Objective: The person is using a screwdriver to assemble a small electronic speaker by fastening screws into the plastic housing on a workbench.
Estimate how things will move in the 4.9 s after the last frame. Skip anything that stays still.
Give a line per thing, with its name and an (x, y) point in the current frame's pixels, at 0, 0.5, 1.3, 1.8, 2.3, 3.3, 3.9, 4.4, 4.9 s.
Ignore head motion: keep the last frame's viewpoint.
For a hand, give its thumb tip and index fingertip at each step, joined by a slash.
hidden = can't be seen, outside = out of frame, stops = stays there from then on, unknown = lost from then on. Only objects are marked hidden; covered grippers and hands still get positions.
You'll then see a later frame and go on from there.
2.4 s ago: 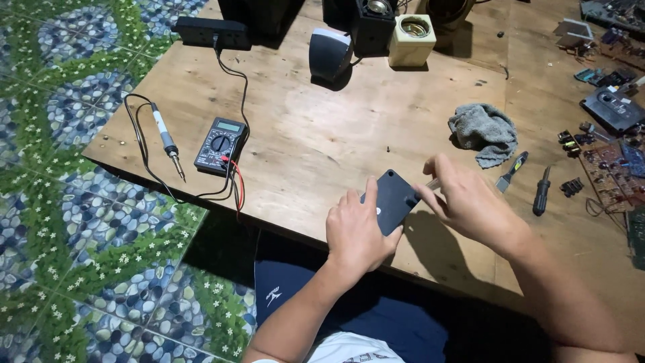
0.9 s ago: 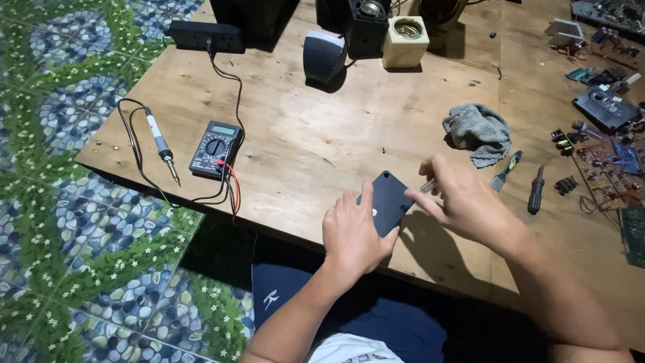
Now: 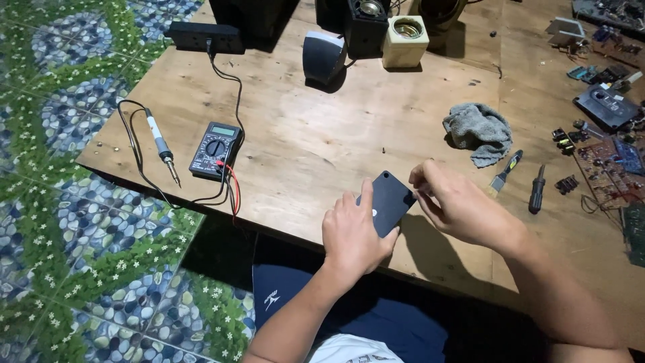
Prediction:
black rectangular speaker housing: (385, 206) (385, 207) (388, 205) (431, 193) (424, 155) (367, 199) (357, 211) (375, 219) (383, 217)
thin clear-handled screwdriver: (423, 189) (426, 185) (460, 179) (461, 175) (462, 171) hidden (389, 187) (345, 125) (344, 125)
left hand: (398, 233)/(366, 183) (398, 232)/(366, 182) (400, 226)/(369, 180) (438, 191)/(413, 172) (405, 158)/(380, 158) (358, 204)/(326, 172) (338, 239)/(326, 175) (365, 250)/(376, 180) (373, 247)/(376, 182)
right hand: (416, 195)/(417, 184) (417, 193)/(423, 177) (469, 165)/(469, 148) (472, 210)/(433, 207) (430, 179)/(456, 149) (408, 197)/(401, 212) (374, 194)/(383, 199) (330, 135)/(332, 128) (337, 128)/(337, 127)

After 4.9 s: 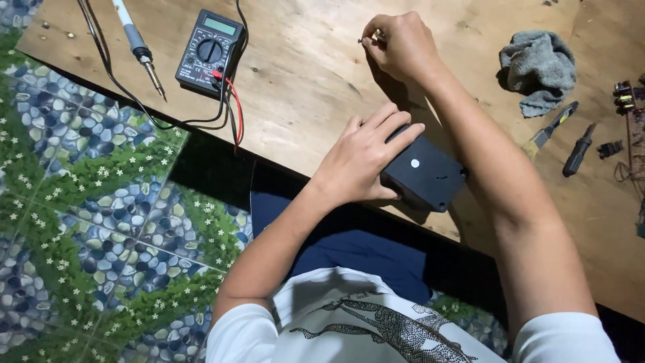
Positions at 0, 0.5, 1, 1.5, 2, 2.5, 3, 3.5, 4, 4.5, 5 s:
black rectangular speaker housing: (415, 167) (419, 161) (422, 155) (419, 146) (419, 154) (416, 153) (423, 156) stops
thin clear-handled screwdriver: (378, 36) (398, 44) (390, 43) (459, 72) (444, 79) (507, 92) (516, 99) (507, 98) (483, 104) stops
small black screw: (360, 41) (360, 41) (368, 50) (401, 67) (430, 82) stops
left hand: (394, 198)/(419, 126) (401, 192)/(412, 125) (407, 185)/(411, 117) (413, 178)/(395, 115) (412, 185)/(394, 127) (419, 186)/(395, 117) (424, 184)/(399, 131) (414, 186)/(396, 135) (416, 184)/(396, 133) (415, 188)/(402, 132) (416, 182)/(404, 127)
right hand: (368, 40)/(368, 39) (375, 54)/(375, 39) (374, 48)/(373, 45) (452, 79)/(450, 77) (434, 83)/(433, 78) (508, 72)/(507, 57) (524, 81)/(534, 66) (506, 81)/(513, 73) (454, 100)/(480, 96) (456, 96)/(481, 101) (460, 92)/(479, 101)

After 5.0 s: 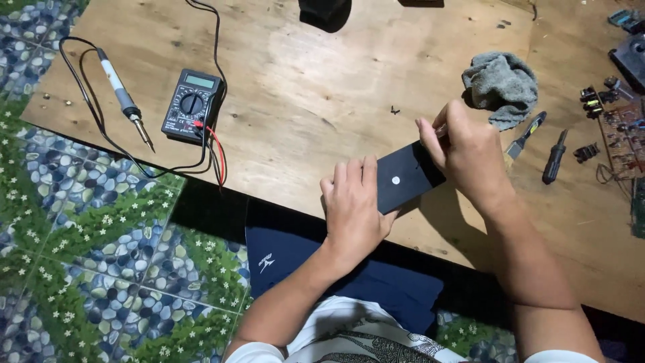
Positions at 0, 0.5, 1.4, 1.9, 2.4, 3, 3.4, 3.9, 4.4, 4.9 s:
right hand: (421, 121)/(439, 127) (418, 118)/(448, 130) (422, 131)/(435, 126) (426, 125)/(442, 128) (427, 132)/(437, 128) (435, 110)/(429, 115) (428, 102)/(444, 139) stops

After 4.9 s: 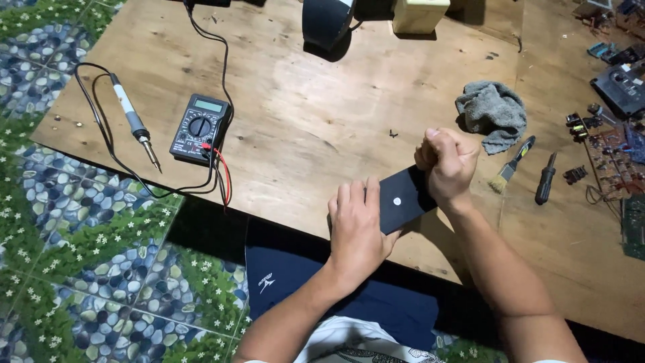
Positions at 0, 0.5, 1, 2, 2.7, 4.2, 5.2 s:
left hand: (396, 233)/(374, 181) (398, 235)/(374, 180) (410, 226)/(385, 176) (414, 220)/(387, 189) (420, 220)/(388, 186) stops
right hand: (428, 129)/(439, 162) (425, 132)/(434, 163) (429, 128)/(430, 166) (425, 128)/(437, 160) (421, 163)/(436, 159) (437, 166)/(444, 164) (425, 163)/(443, 162)

